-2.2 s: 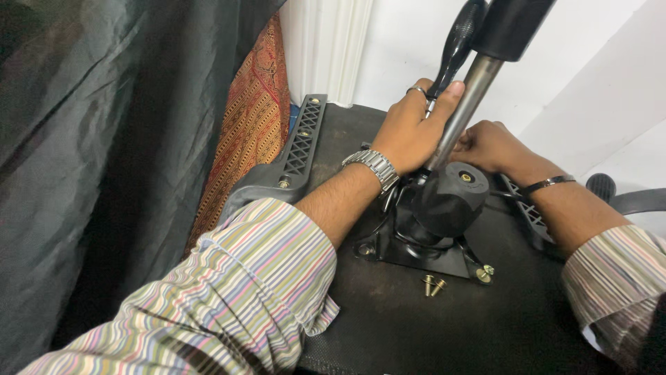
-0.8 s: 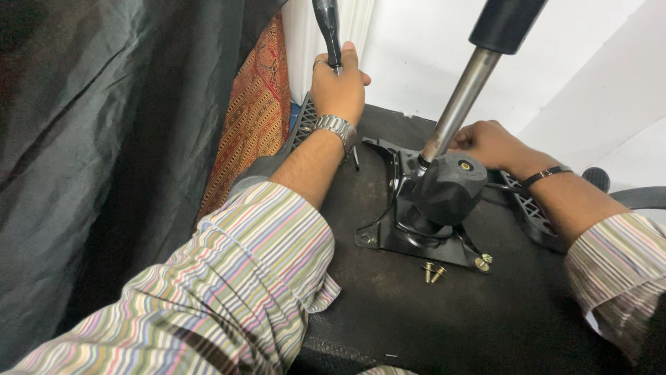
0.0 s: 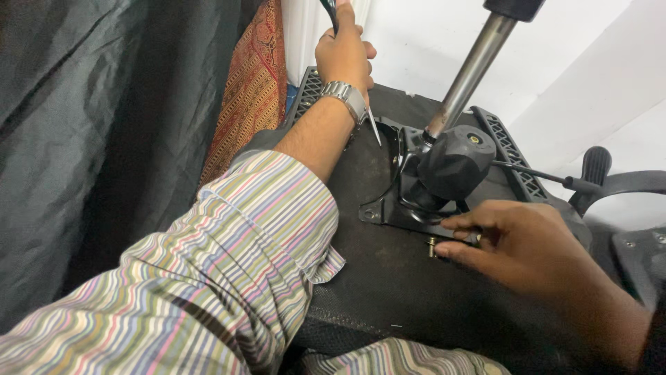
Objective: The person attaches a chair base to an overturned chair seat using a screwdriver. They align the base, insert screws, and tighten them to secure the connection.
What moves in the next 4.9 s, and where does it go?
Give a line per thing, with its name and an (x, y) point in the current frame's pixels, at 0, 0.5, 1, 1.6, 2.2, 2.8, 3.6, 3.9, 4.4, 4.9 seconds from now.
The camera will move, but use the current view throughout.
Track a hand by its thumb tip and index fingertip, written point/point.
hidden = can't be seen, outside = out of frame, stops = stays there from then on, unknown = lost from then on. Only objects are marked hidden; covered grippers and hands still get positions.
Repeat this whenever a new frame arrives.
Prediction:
black-handled screwdriver: (343, 47) (348, 60) (348, 79) (349, 91) (350, 91) (351, 92) (354, 90) (356, 91) (369, 76) (389, 84)
brass screw with washer: (442, 251) (459, 249) (413, 179) (369, 113) (364, 114) (368, 114) (368, 114) (368, 115) (380, 113) (380, 113)
left hand: (341, 3)/(360, 31) (354, 29)/(364, 51) (352, 57)/(358, 80) (356, 65)/(361, 94) (358, 64)/(364, 96) (359, 63)/(364, 95) (362, 66)/(364, 97) (367, 67)/(363, 95) (373, 86)/(373, 109) (386, 95)/(374, 103)
right hand: (453, 257)/(458, 234) (463, 239)/(470, 242) (473, 90)/(474, 86) (379, 112)/(372, 109) (374, 111)/(375, 112) (375, 112)/(378, 114) (378, 113)/(385, 116) (380, 115)/(394, 117) (428, 69)/(441, 94) (479, 213)/(480, 213)

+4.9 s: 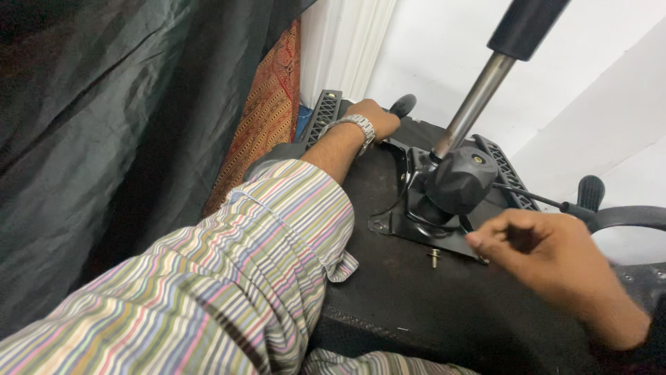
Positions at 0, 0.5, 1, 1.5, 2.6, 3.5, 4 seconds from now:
black-handled screwdriver: (396, 112) (413, 137) (411, 156) (412, 156) (390, 140) stops
brass screw with washer: (434, 257) (436, 246) (405, 222) (389, 225) (384, 227) (388, 230) (395, 228)
left hand: (392, 123)/(381, 130) (401, 152)/(392, 164) (397, 196)/(395, 201) (398, 196)/(394, 202) (384, 173)/(381, 184) stops
right hand: (479, 240)/(480, 241) (433, 248)/(435, 236) (415, 227)/(410, 213) (396, 226)/(397, 216) (384, 228)/(386, 214) (388, 230)/(394, 219) (381, 235)/(398, 219)

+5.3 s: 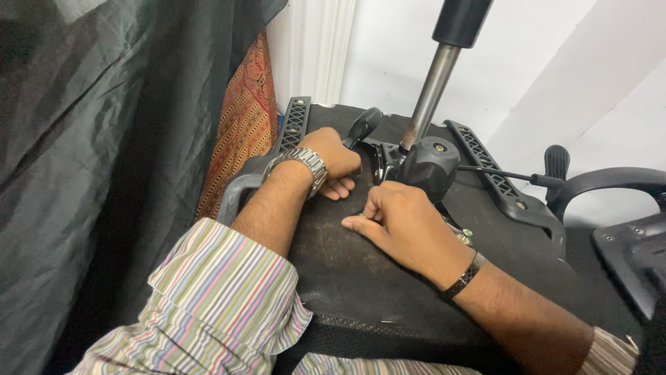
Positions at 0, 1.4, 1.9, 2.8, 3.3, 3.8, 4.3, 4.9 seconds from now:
black-handled screwdriver: (355, 135) (358, 92) (366, 78) (585, 56) (477, 82) (469, 80) stops
left hand: (356, 165)/(350, 176) (348, 75)/(355, 105) (359, 80)/(363, 104) (423, 114)/(404, 86) (422, 136)/(407, 107) (423, 138)/(410, 110) (423, 144)/(414, 114) (427, 148)/(416, 113)
right hand: (347, 229)/(375, 218) (348, 231)/(366, 216) (349, 229)/(377, 223) (582, 54)/(606, 30) (485, 61)/(533, 3) (477, 57)/(523, 2) (476, 48)/(507, 9) (492, 34)/(510, 9)

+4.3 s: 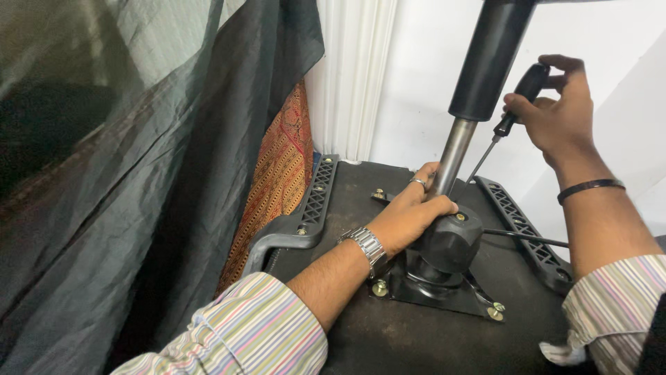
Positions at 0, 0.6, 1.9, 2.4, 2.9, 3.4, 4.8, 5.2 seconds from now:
right hand: (512, 98)/(546, 59) (529, 86)/(550, 61) (522, 76)/(543, 67) (536, 72)/(538, 49) (526, 81)/(545, 64) (532, 95)/(543, 64) (526, 91)/(541, 61) (519, 83)/(538, 62)

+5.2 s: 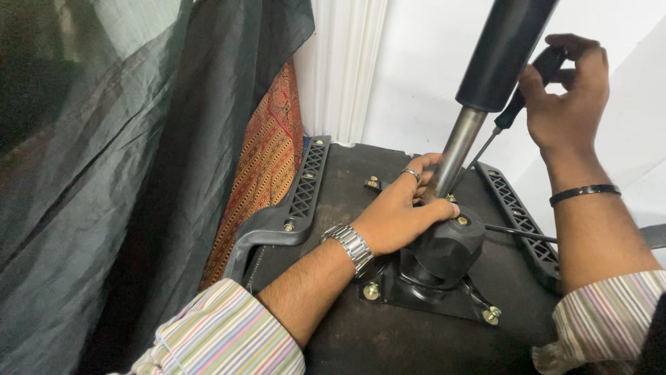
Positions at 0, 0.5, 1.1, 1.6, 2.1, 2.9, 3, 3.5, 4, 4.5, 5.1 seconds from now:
right hand: (529, 66)/(551, 43) (542, 68)/(556, 49) (543, 80)/(553, 51) (528, 68)/(545, 38) (536, 80)/(545, 36) (526, 69)/(542, 46) (532, 71)/(545, 37) (515, 85)/(550, 51) (540, 83)/(554, 50) (546, 88)/(552, 54) (528, 80)/(548, 44)

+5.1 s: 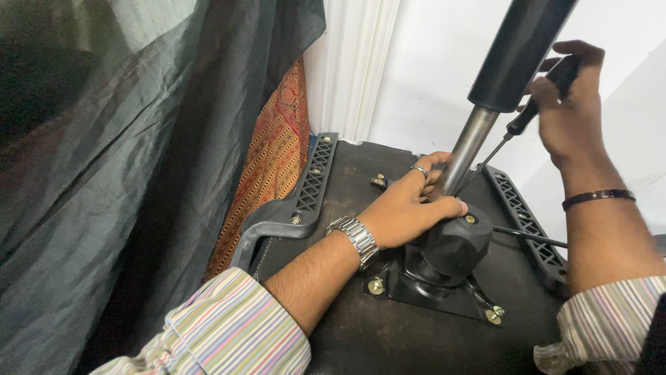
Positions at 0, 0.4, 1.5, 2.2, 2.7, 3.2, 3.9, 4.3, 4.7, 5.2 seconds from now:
black-handled screwdriver: (514, 128) (515, 129) (514, 129) (514, 129) (514, 128) (510, 126) (515, 111) (454, 109) (442, 101) (434, 104)
left hand: (461, 209)/(447, 156) (461, 210)/(448, 157) (461, 209)/(448, 156) (462, 212)/(450, 158) (462, 212)/(448, 157) (460, 210)/(446, 157) (415, 162)/(416, 149) (358, 170)/(366, 155) (376, 176)/(377, 164) (377, 172)/(382, 163)
right hand: (538, 84)/(560, 49) (534, 92)/(561, 62) (524, 95)/(555, 51) (530, 99)/(557, 63) (539, 95)/(559, 48) (531, 95)/(555, 51) (533, 75)/(587, 31) (489, 69)/(519, 36) (491, 56)/(491, 52) (452, 72)/(475, 63)

